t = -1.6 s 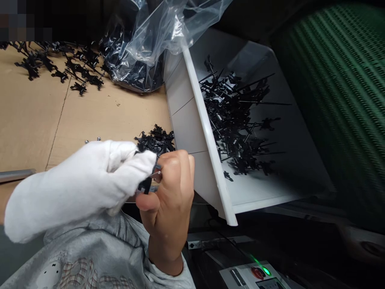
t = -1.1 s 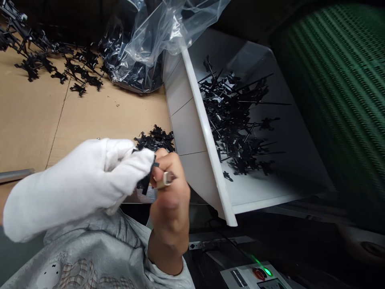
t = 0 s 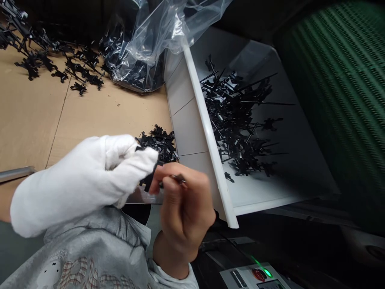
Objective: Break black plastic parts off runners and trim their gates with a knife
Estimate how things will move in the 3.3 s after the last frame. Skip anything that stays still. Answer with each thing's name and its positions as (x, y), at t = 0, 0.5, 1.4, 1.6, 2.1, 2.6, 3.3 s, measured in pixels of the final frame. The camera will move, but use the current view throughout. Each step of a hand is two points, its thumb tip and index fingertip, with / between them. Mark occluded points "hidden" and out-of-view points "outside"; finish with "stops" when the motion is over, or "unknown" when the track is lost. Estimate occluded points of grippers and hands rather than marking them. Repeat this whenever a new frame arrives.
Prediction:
wooden-handled craft knife: (177, 180) (162, 185) (185, 181) (186, 178) (173, 177) (177, 160) (173, 173)
small black plastic part: (147, 173) (149, 177) (146, 175) (148, 176) (149, 166) (163, 162) hidden
left hand: (156, 162)/(128, 182) (161, 163)/(125, 184) (159, 168)/(124, 184) (156, 171)/(124, 183) (159, 164)/(131, 177) (96, 140)/(89, 135) (100, 147)/(95, 151)
right hand: (158, 182)/(145, 171) (147, 191)/(159, 140) (175, 187)/(173, 142) (168, 184)/(158, 148) (148, 167)/(147, 157) (160, 153)/(166, 156) (154, 164)/(162, 156)

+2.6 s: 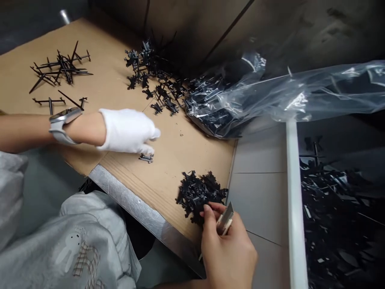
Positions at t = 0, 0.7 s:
wooden-handled craft knife: (224, 223) (219, 238)
left hand: (150, 153)/(144, 144) (147, 159)/(140, 160)
right hand: (206, 203)/(207, 208) (203, 214)/(206, 206)

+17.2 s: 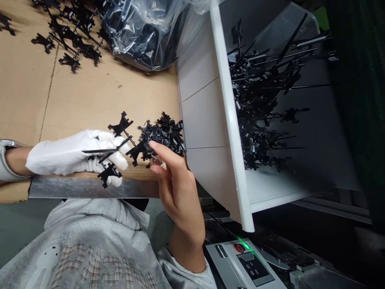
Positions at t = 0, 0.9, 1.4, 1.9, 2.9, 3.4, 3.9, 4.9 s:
wooden-handled craft knife: (156, 161) (171, 160) (158, 161) (145, 163) (135, 172) (133, 170) (128, 177) (141, 180)
black runner with attached parts: hidden (115, 148) (117, 148) (117, 144) hidden hidden (116, 140) (118, 140)
right hand: (151, 164)/(138, 139) (163, 163)/(158, 135) (151, 164)/(139, 142) (142, 169)/(132, 155) (132, 174)/(125, 164) (131, 172)/(121, 164) (121, 181)/(119, 172) (115, 174)/(119, 152)

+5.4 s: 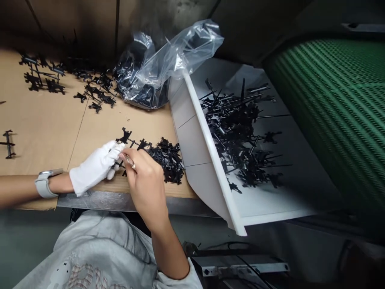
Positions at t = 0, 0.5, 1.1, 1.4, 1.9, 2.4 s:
wooden-handled craft knife: (131, 162) (116, 158) (175, 163) (160, 170) (150, 167) (147, 162)
black runner with attached parts: (126, 150) (118, 149) (149, 156) (139, 165) (134, 165) (135, 161)
small black plastic part: hidden hidden hidden (118, 144) (111, 146) (104, 148)
left hand: (128, 151)/(118, 158) (120, 132)/(109, 145) (121, 134)/(112, 147) (122, 148)/(115, 153) (111, 129)/(108, 133) (115, 134)/(115, 124)
right hand: (126, 159)/(117, 153) (116, 159)/(102, 159) (156, 148)/(147, 157) (150, 159)/(139, 163) (143, 167)/(137, 169) (142, 158)/(134, 162)

